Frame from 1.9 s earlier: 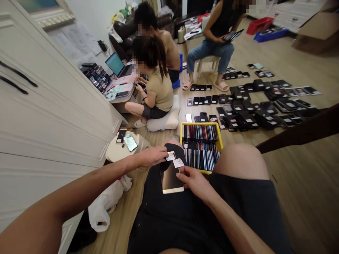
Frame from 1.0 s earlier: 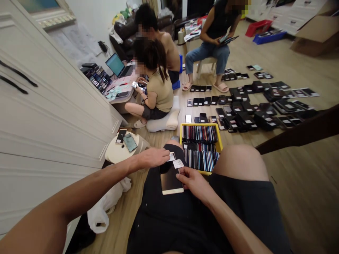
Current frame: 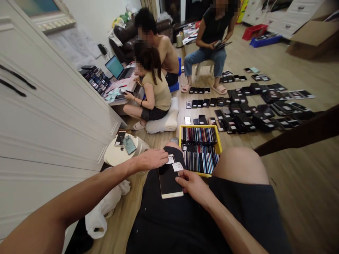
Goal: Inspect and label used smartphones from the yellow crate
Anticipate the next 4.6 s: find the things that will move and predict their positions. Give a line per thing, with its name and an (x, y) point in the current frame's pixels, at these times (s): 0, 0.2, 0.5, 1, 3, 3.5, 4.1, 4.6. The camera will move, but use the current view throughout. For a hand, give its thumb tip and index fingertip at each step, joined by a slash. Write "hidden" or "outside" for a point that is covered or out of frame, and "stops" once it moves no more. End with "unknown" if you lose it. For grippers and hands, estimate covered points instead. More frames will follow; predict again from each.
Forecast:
left hand: (165, 161)/(165, 163) (166, 162)/(164, 162) (165, 162)/(164, 163) (164, 162)/(166, 161) (149, 133)/(150, 135) (194, 101)/(193, 99) (158, 141)/(159, 142) (160, 157)/(159, 162)

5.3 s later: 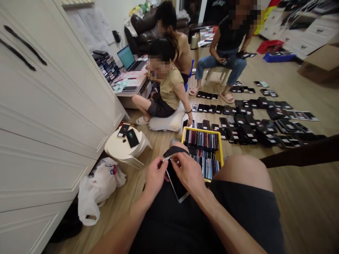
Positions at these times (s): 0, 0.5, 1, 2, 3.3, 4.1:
right hand: (174, 160)/(173, 159) (176, 163)/(174, 163) (181, 161)/(179, 159) (184, 160)/(183, 163) (176, 161)/(178, 162) (177, 161)/(177, 160)

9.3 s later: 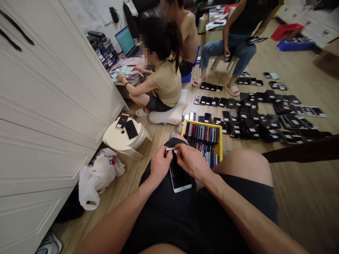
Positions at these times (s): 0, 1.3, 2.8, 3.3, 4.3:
left hand: (170, 151)/(170, 155) (170, 150)/(169, 154) (180, 149)/(179, 150) (174, 150)/(176, 151) (177, 151)/(177, 151)
right hand: (179, 154)/(176, 149) (182, 150)/(179, 146) (185, 148)/(184, 152) (178, 166)/(183, 172) (177, 169)/(185, 175)

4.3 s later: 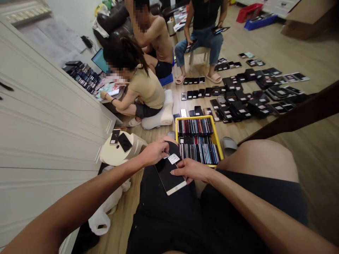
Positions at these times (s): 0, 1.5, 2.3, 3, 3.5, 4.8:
left hand: (166, 154)/(167, 153) (166, 155)/(165, 154) (163, 155)/(165, 156) (164, 155)/(166, 156) (164, 156)/(165, 156) (131, 144)/(125, 145)

